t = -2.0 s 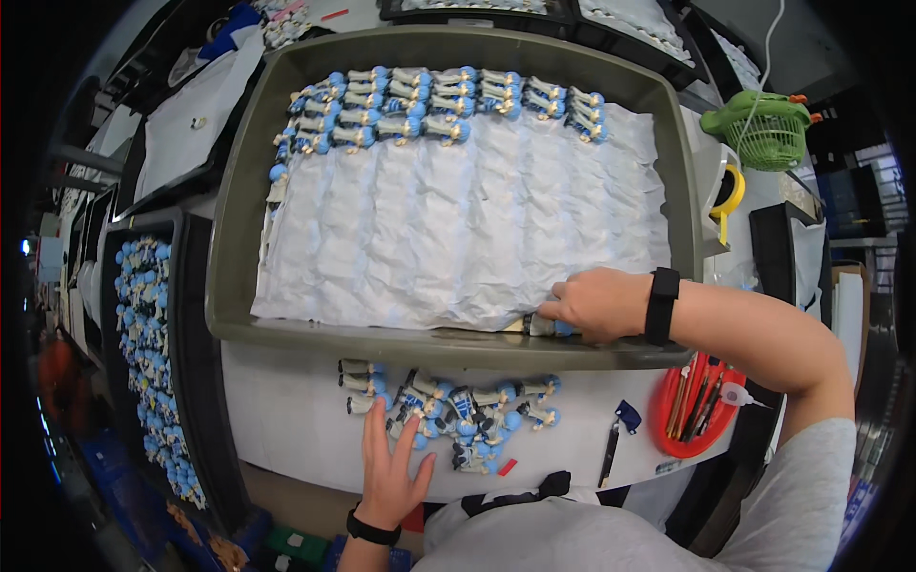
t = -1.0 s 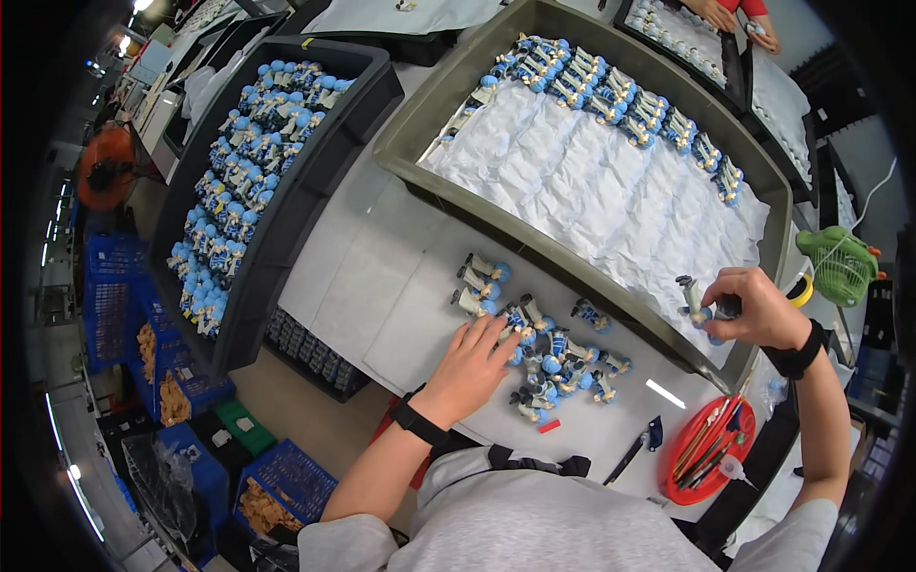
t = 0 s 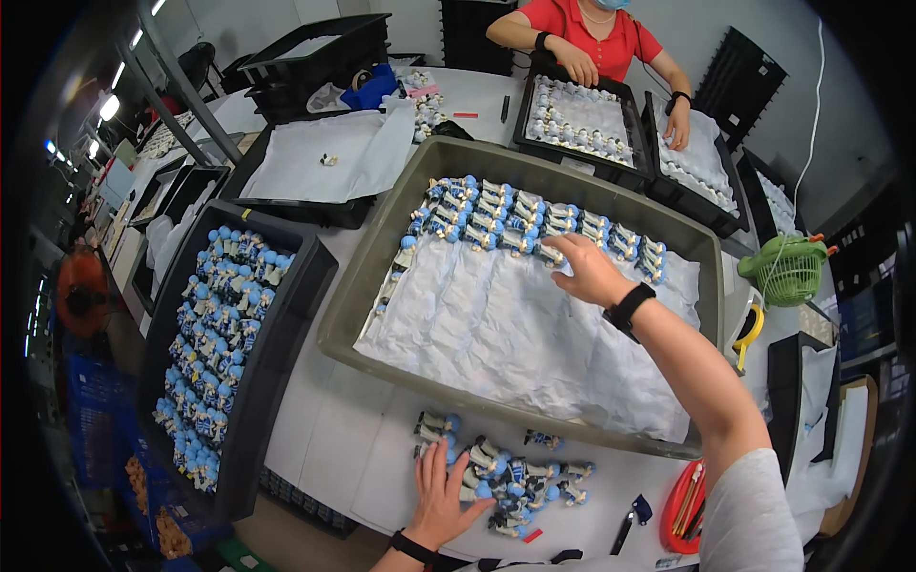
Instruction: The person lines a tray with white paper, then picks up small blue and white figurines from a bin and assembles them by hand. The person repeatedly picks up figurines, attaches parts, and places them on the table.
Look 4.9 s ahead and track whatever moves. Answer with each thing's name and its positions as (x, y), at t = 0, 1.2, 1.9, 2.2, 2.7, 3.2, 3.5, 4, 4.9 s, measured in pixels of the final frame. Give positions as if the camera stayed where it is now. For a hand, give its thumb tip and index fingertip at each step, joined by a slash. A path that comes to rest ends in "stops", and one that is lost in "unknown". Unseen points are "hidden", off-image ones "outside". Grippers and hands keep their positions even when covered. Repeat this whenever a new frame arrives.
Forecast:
second bunch of blue and white figurines: (558, 229) (542, 228) (506, 377) (473, 460) hidden hidden hidden hidden hidden
third bunch of blue and white figurines: (651, 260) (651, 260) (651, 260) (651, 260) (651, 260) (642, 249) (659, 259) (538, 482) hidden
left hand: (491, 502)/(463, 456) (501, 499)/(475, 459) (496, 517)/(440, 467) (498, 530)/(421, 477) (502, 526)/(444, 475) (500, 528)/(443, 477) (499, 524)/(444, 471) (512, 540)/(464, 485) (492, 534)/(438, 483)
right hand: (555, 280)/(545, 245) (549, 256)/(534, 208) (523, 413)/(470, 324) (472, 501)/(426, 470) (565, 300)/(555, 271) (640, 275)/(638, 229) (655, 276)/(652, 236) (562, 499)/(532, 459) (613, 249)/(608, 218)

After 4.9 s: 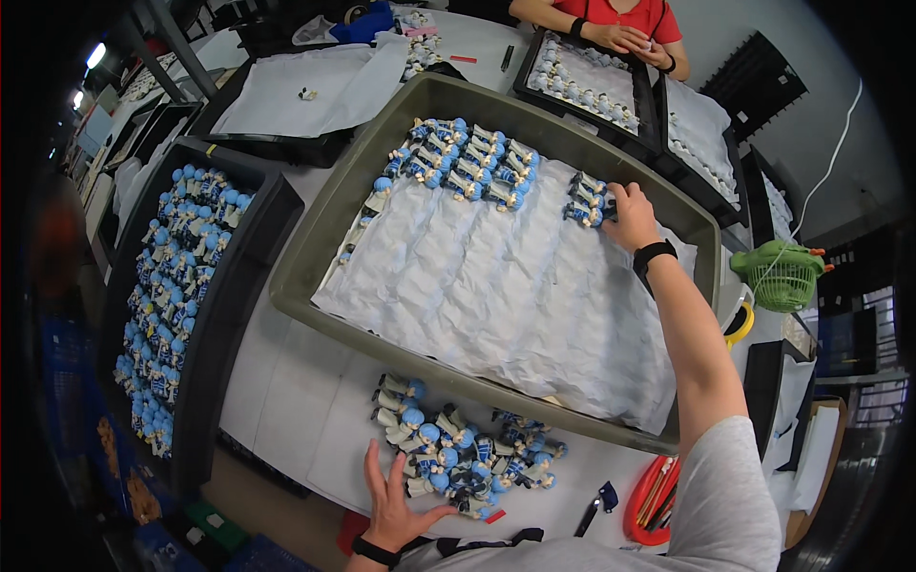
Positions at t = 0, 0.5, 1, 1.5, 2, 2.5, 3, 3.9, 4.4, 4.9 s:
fourth bunch of blue and white figurines: (595, 203) (584, 203) (587, 206) (594, 294) (423, 434) hidden hidden hidden hidden hidden
left hand: (455, 513)/(400, 455) (452, 506)/(398, 448) (440, 499)/(381, 447) (435, 503)/(377, 458) (452, 494)/(386, 448) (445, 508)/(390, 446) (383, 476)/(347, 436) (363, 465)/(331, 431) (408, 527)/(397, 512) (417, 511)/(416, 503)
right hand: (611, 218)/(610, 185) (578, 220)/(573, 170) (583, 219)/(575, 192) (578, 319)/(570, 270) (454, 482)/(407, 460) (554, 461)/(554, 442) outside (464, 507)/(471, 508) (543, 517)/(540, 518) (578, 556)/(585, 554)

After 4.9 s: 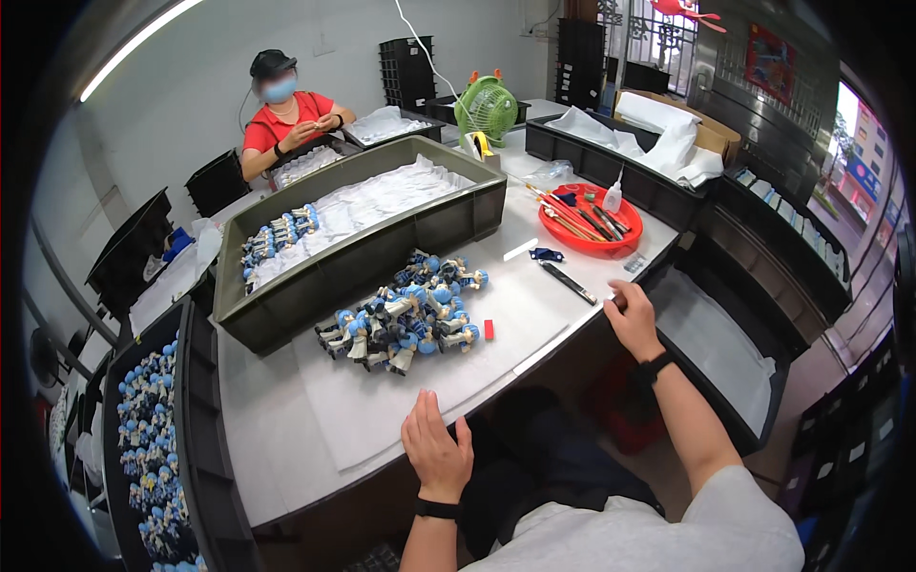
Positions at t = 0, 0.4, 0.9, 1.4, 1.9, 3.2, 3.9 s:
small red sanding pad: (488, 330) (488, 330) (491, 329) (501, 307) (508, 289) (514, 288) (532, 322)
left hand: (461, 419)/(433, 393) (456, 415)/(430, 392) (491, 362)/(485, 345) (476, 378)/(473, 362) (481, 380)/(478, 365) (531, 350)/(510, 320) (519, 356)/(510, 340)
right hand: (609, 301)/(611, 295) (548, 284)/(543, 275) (511, 359)/(495, 331) (494, 344)/(498, 332) (512, 295)/(513, 291) (525, 289)/(524, 279) (539, 325)/(530, 316)

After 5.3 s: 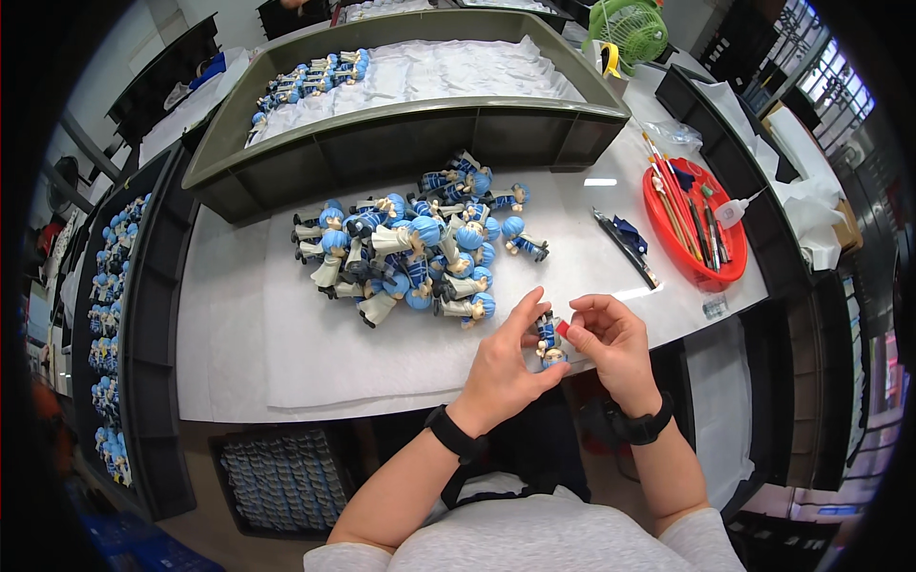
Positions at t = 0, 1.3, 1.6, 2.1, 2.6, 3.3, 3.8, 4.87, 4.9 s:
small red sanding pad: (563, 329) (553, 327) (551, 326) (554, 332) (553, 335) (565, 226) (572, 230) (584, 221) (584, 221)
left hand: (564, 367)/(538, 290) (574, 364)/(541, 294) (573, 363)/(540, 292) (571, 364)/(540, 295) (570, 364)/(539, 295) (565, 369)/(532, 294) (549, 364)/(531, 295) (497, 336)/(497, 296) (492, 337)/(496, 303)
right hand: (567, 331)/(571, 306) (561, 325)/(591, 321) (562, 321)/(592, 319) (564, 327)/(594, 327) (564, 335)/(595, 333) (564, 228)/(584, 222) (570, 256)/(574, 231) (573, 352)/(554, 332) (563, 359)/(546, 339)

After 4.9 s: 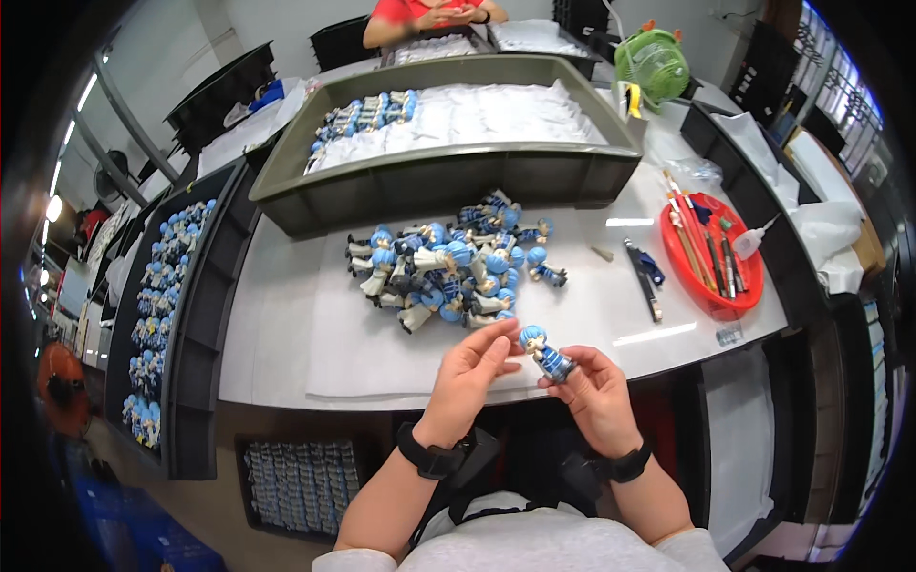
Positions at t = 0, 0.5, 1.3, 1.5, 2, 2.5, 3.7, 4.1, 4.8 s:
blue and white figurine: (547, 353) (526, 371) (530, 380) (527, 378) (746, 364) hidden hidden hidden hidden
left hand: (509, 346)/(516, 318) (504, 358)/(512, 336) (503, 363)/(519, 360) (513, 375)/(516, 353) (527, 357)/(528, 330) (512, 359)/(508, 335) (532, 360)/(538, 347) (562, 367)/(568, 353) (468, 278)/(471, 245)
right hand: (570, 369)/(558, 352) (524, 406)/(551, 360) (519, 417)/(566, 353) (530, 417)/(548, 389) (738, 374)/(748, 364) (673, 392)/(674, 389) (679, 391)/(675, 385) (720, 376)/(721, 370) (561, 383)/(562, 370)

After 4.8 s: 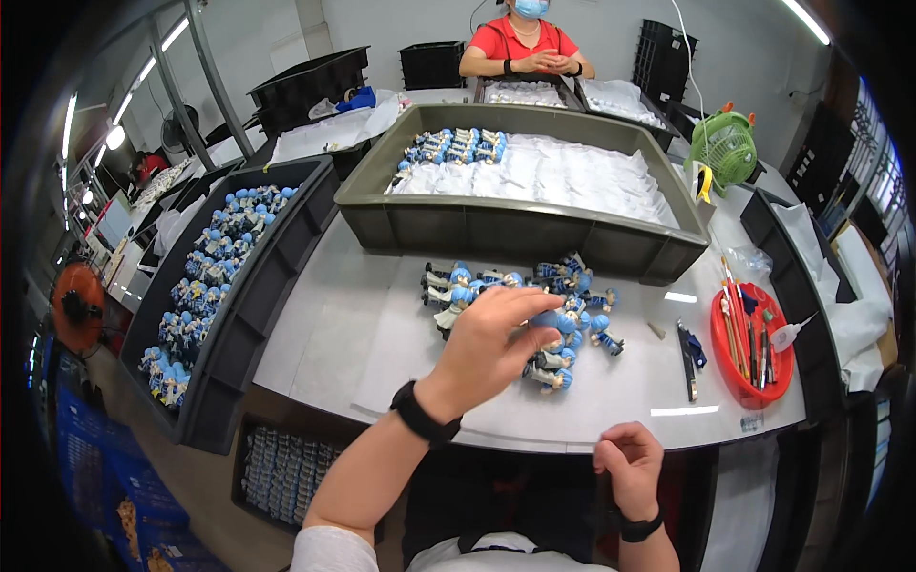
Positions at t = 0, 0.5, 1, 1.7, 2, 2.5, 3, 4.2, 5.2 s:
blue and white figurine: (538, 323) (532, 411) (533, 412) (541, 420) (543, 425) (746, 447) hidden hidden hidden
blue and white figurine: hidden hidden hidden hidden hidden hidden hidden (541, 301) (544, 436)
left hand: (546, 336)/(556, 306) (517, 394)/(527, 375) (515, 401)/(526, 380) (524, 408)/(534, 391) (531, 419)/(537, 393) (548, 424)/(555, 401) (524, 411)/(529, 394) (529, 329)/(560, 322) (535, 409)/(542, 397)
right hand: (601, 445)/(604, 433) (563, 429)/(545, 417) (549, 444)/(565, 410) (534, 456)/(572, 424) (548, 455)/(570, 425) (734, 460)/(745, 447) (702, 468)/(706, 466) (723, 443)/(731, 433) (551, 447)/(555, 408)

